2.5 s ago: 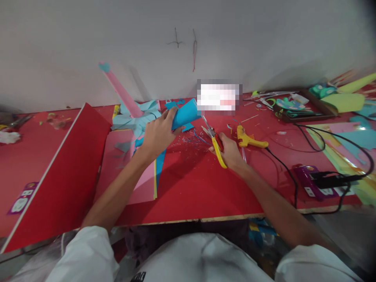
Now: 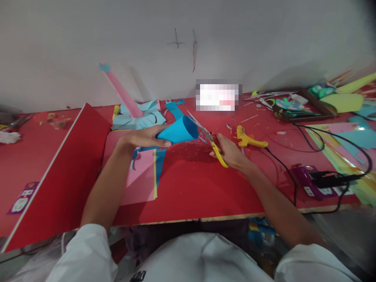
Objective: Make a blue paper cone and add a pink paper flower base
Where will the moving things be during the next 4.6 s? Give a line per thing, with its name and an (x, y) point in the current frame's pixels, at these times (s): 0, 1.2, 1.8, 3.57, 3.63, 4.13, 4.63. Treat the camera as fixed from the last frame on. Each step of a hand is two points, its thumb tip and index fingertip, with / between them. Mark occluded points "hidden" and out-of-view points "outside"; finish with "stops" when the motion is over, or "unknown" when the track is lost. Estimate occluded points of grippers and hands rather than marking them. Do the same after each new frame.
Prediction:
blue paper cone: (177, 132) (177, 132) (177, 134) (183, 137) (183, 135) (182, 124) (179, 122)
yellow-handled scissors: (212, 143) (212, 143) (212, 143) hidden (219, 136) (217, 138) (214, 140)
left hand: (173, 149)/(169, 144) (172, 148)/(168, 143) (174, 150)/(170, 145) (179, 143)/(183, 132) (179, 141)/(184, 128) (179, 134)/(180, 116) (177, 135)/(180, 115)

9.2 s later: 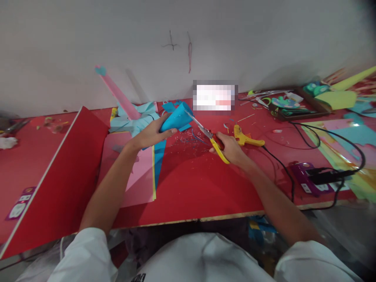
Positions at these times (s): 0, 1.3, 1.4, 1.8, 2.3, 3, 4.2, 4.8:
blue paper cone: (175, 120) (176, 119) (176, 118) (176, 115) (176, 114) (178, 116) (177, 116) (180, 114)
left hand: (178, 129)/(175, 112) (177, 129)/(175, 110) (177, 128)/(175, 110) (179, 125)/(172, 106) (179, 125)/(172, 102) (178, 127)/(175, 104) (176, 128)/(175, 102) (177, 125)/(174, 101)
right hand: (206, 147)/(217, 145) (205, 146)/(214, 144) (205, 145)/(216, 145) (211, 135)/(211, 146) (206, 146)/(209, 145) (207, 144)/(212, 144) stops

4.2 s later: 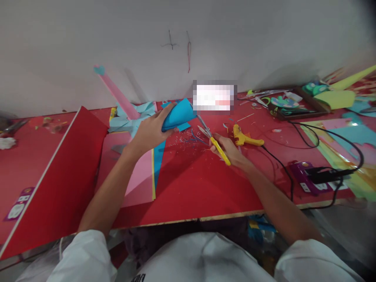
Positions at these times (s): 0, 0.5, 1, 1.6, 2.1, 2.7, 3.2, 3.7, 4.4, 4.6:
yellow-handled scissors: (212, 139) (212, 138) (213, 137) (212, 138) (211, 138) (218, 134) (212, 137) (212, 138) (214, 136) (217, 135)
left hand: (176, 128)/(175, 102) (176, 125)/(173, 101) (183, 126)/(174, 101) (175, 126)/(174, 99) (174, 127)/(175, 101) (179, 130)/(174, 105) (183, 136)/(178, 108) (182, 138)/(178, 110) (178, 136)/(175, 120) (178, 133)/(174, 117)
right hand: (206, 145)/(211, 146) (205, 145)/(212, 145) (204, 144)/(216, 146) (208, 142)/(212, 145) (203, 144)/(215, 145) (209, 138)/(215, 140) (205, 144)/(215, 143) (204, 143)/(215, 144) (207, 141)/(217, 143) (209, 142)/(214, 142)

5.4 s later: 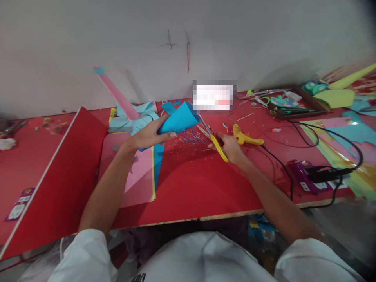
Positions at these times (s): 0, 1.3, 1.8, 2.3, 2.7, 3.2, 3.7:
left hand: (177, 136)/(175, 117) (179, 131)/(175, 117) (177, 140)/(177, 126) (178, 141)/(178, 128) (176, 142)/(177, 131) (177, 142)/(176, 133) (176, 142)/(175, 133)

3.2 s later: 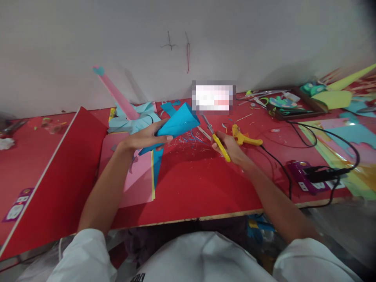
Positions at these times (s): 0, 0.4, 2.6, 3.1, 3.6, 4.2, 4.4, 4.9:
blue paper cone: (177, 123) (177, 124) (173, 114) (167, 110) (167, 120) (186, 141) (195, 142) hidden
yellow-handled scissors: (214, 136) (212, 138) (220, 135) (221, 133) (222, 131) (208, 137) stops
left hand: (176, 142)/(175, 133) (176, 142)/(174, 133) (177, 130)/(173, 122) (177, 118)/(172, 118) (162, 116)/(168, 113) (181, 133)/(178, 116) (186, 147)/(169, 121) unknown

